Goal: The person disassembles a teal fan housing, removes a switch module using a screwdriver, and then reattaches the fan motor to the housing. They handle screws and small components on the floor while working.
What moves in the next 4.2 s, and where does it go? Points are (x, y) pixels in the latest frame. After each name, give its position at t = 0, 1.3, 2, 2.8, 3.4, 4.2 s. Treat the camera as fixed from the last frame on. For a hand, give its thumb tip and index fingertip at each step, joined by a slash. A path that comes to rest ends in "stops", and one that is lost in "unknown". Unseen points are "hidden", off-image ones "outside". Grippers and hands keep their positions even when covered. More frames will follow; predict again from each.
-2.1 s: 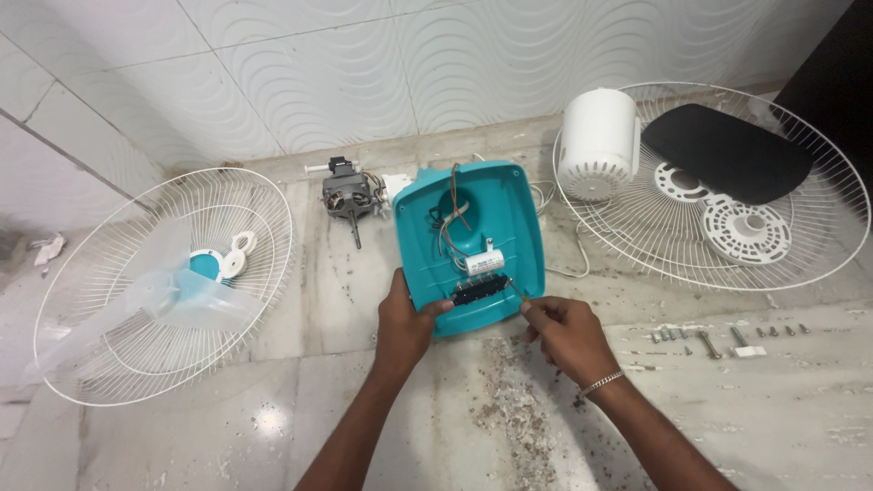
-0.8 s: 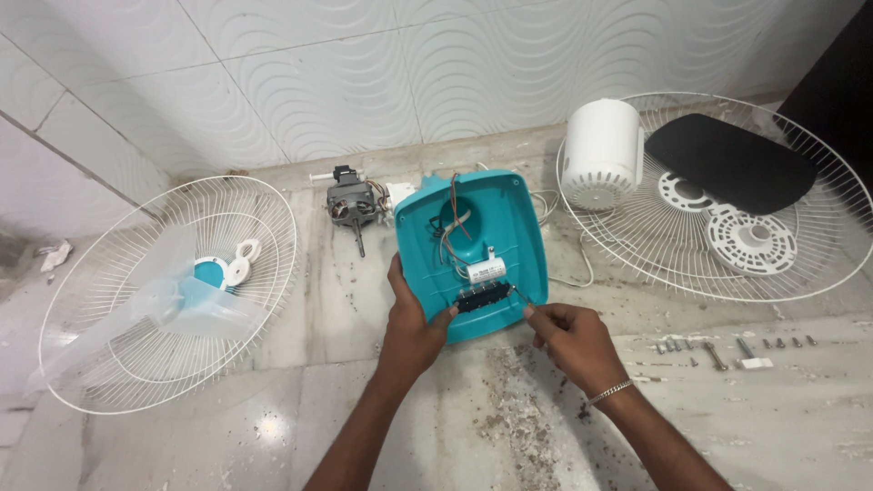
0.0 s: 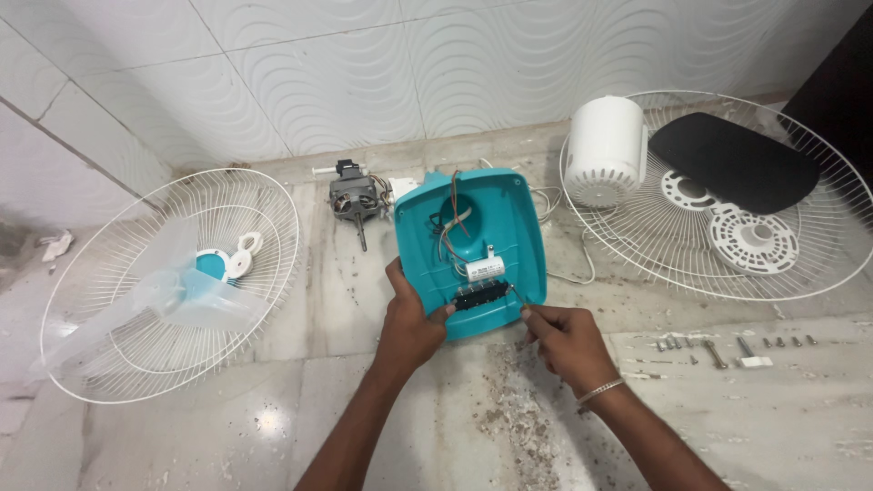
left hand: (449, 307)/(407, 256) (451, 305)/(411, 255) (453, 304)/(411, 253) (453, 305)/(411, 254) (457, 307)/(417, 255) (455, 304)/(397, 236)
right hand: (526, 313)/(523, 337) (535, 320)/(527, 327) (539, 320)/(545, 307) (553, 328)/(548, 304) (540, 326)/(524, 332) (540, 323)/(538, 310)

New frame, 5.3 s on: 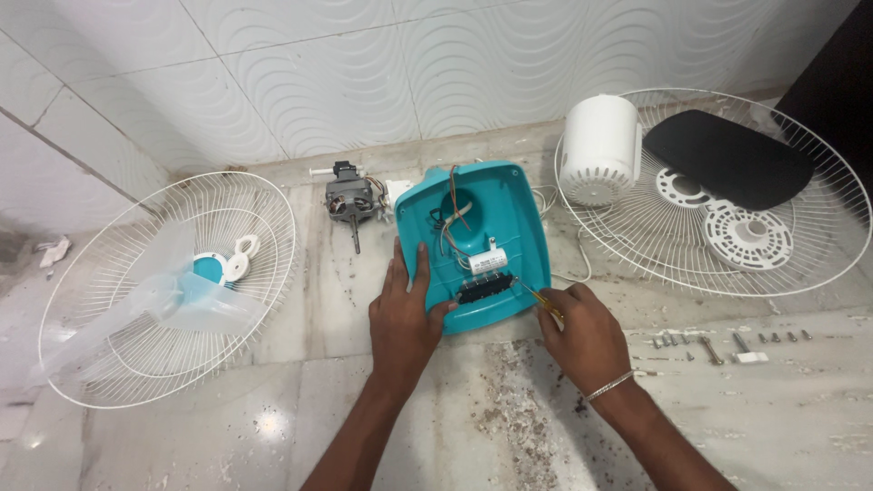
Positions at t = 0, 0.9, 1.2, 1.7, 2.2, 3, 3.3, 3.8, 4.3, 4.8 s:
left hand: (455, 307)/(422, 247) (446, 303)/(421, 247) (459, 308)/(419, 257) (444, 299)/(417, 255) (446, 302)/(421, 253) (444, 302)/(421, 252) (440, 300)/(420, 253) stops
right hand: (540, 311)/(543, 293) (534, 311)/(529, 322) (531, 307)/(529, 315) (528, 309)/(527, 309) (532, 306)/(528, 322) (538, 313)/(541, 305) (548, 315)/(543, 295) (531, 305)/(526, 320) stops

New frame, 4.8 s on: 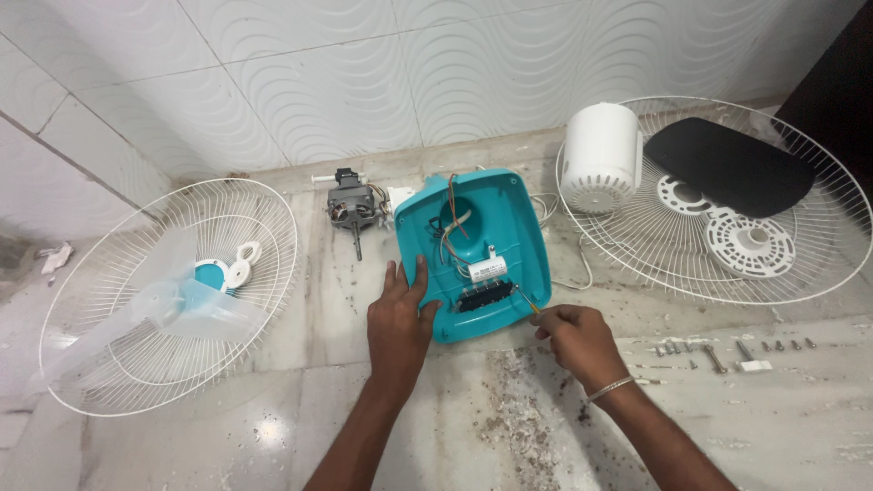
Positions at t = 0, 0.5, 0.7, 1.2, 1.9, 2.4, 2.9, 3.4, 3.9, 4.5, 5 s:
right hand: (542, 319)/(533, 324) (540, 314)/(536, 318) (538, 320)/(541, 311) (542, 313)/(526, 321) (541, 315)/(526, 320) (540, 317)/(526, 319) (537, 319)/(540, 305) (535, 315)/(523, 321) (532, 318)/(541, 312) (539, 322)/(539, 306) (539, 317)/(525, 323)

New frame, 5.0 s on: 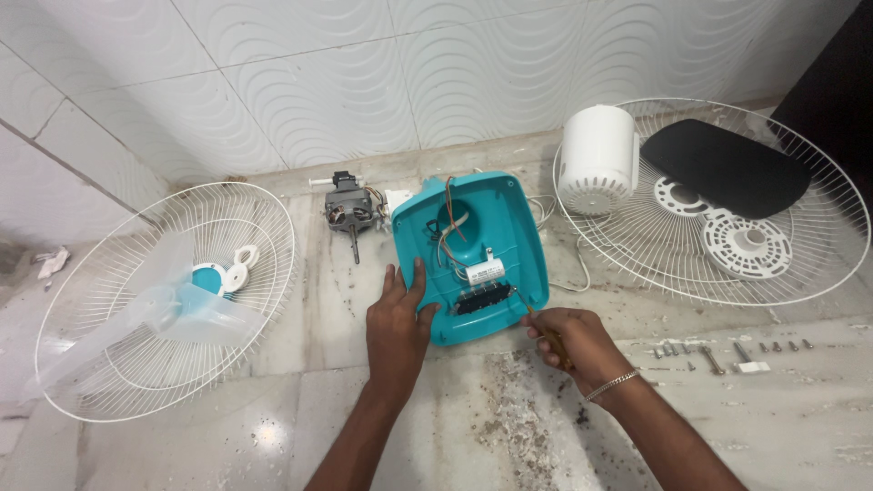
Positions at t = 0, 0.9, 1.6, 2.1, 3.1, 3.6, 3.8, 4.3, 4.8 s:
yellow-handled screwdriver: (543, 330) (543, 333) (546, 331) (539, 320) (539, 318) (538, 316) (542, 315) (546, 316) (595, 306)
right hand: (538, 321)/(523, 327) (541, 320)/(521, 328) (538, 318)/(523, 323) (532, 323)/(534, 319) (534, 320)/(539, 321) (537, 321)/(525, 324) (540, 321)/(539, 317) (543, 317)/(545, 308) (588, 318)/(599, 312)

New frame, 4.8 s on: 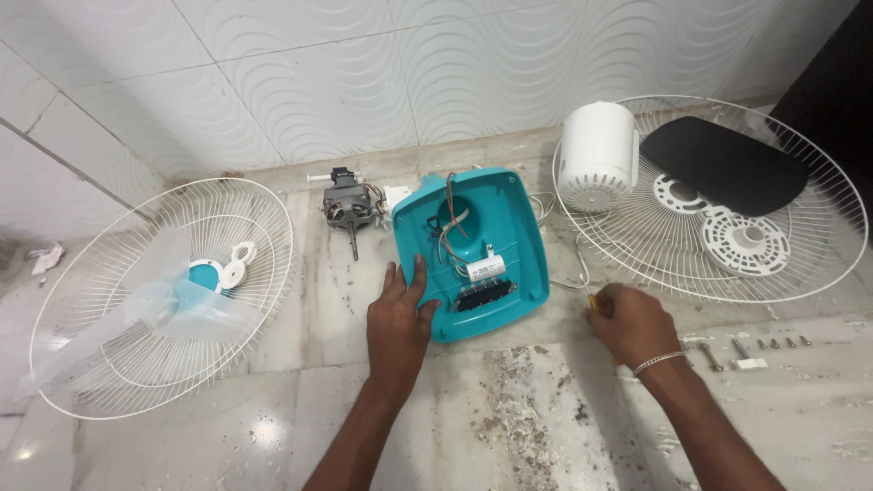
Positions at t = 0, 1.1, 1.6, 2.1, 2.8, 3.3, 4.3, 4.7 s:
yellow-handled screwdriver: (595, 303) hidden hidden hidden (575, 338) stops
small switch module screw: (514, 285) (518, 298) (519, 298) (522, 297) (553, 285) (640, 279) (693, 354) (692, 354)
left hand: (438, 303)/(422, 256) (444, 304)/(432, 259) (448, 305)/(434, 260) (446, 306)/(432, 260) (471, 299)/(434, 243) (485, 290)/(461, 234) (481, 334)/(481, 294) (480, 335)/(481, 293)
right hand: (587, 314)/(598, 308) (521, 307)/(528, 292) (521, 303)/(530, 301) (522, 305)/(529, 297) (555, 287)/(558, 288) (647, 286)/(647, 281) (697, 367)/(695, 357) (689, 368)/(694, 359)

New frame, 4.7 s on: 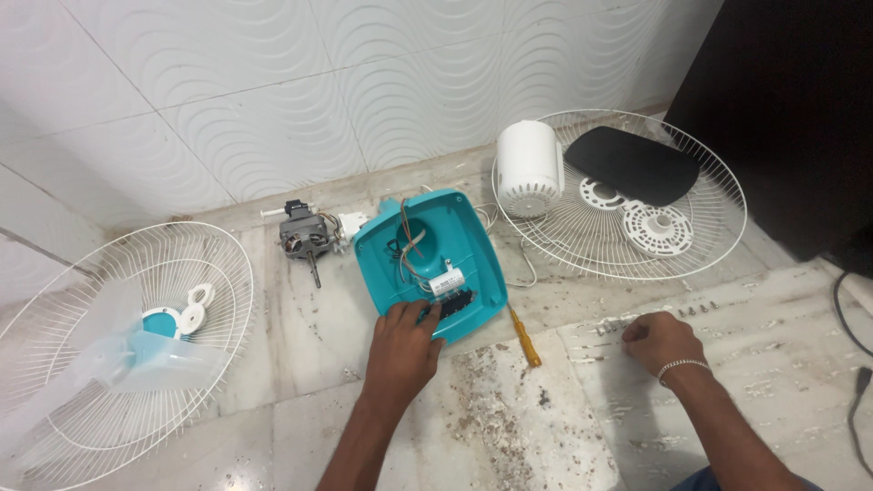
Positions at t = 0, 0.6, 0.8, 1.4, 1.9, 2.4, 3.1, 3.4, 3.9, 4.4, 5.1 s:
right hand: (626, 348)/(629, 340) (640, 336)/(636, 330) (638, 336)/(639, 335) (647, 334)/(648, 327) (674, 333)/(675, 326) (640, 332)/(634, 323) (642, 334)/(645, 334) (637, 342)/(644, 341) (641, 337)/(643, 330) (631, 347)/(634, 346) (647, 341)/(648, 334)

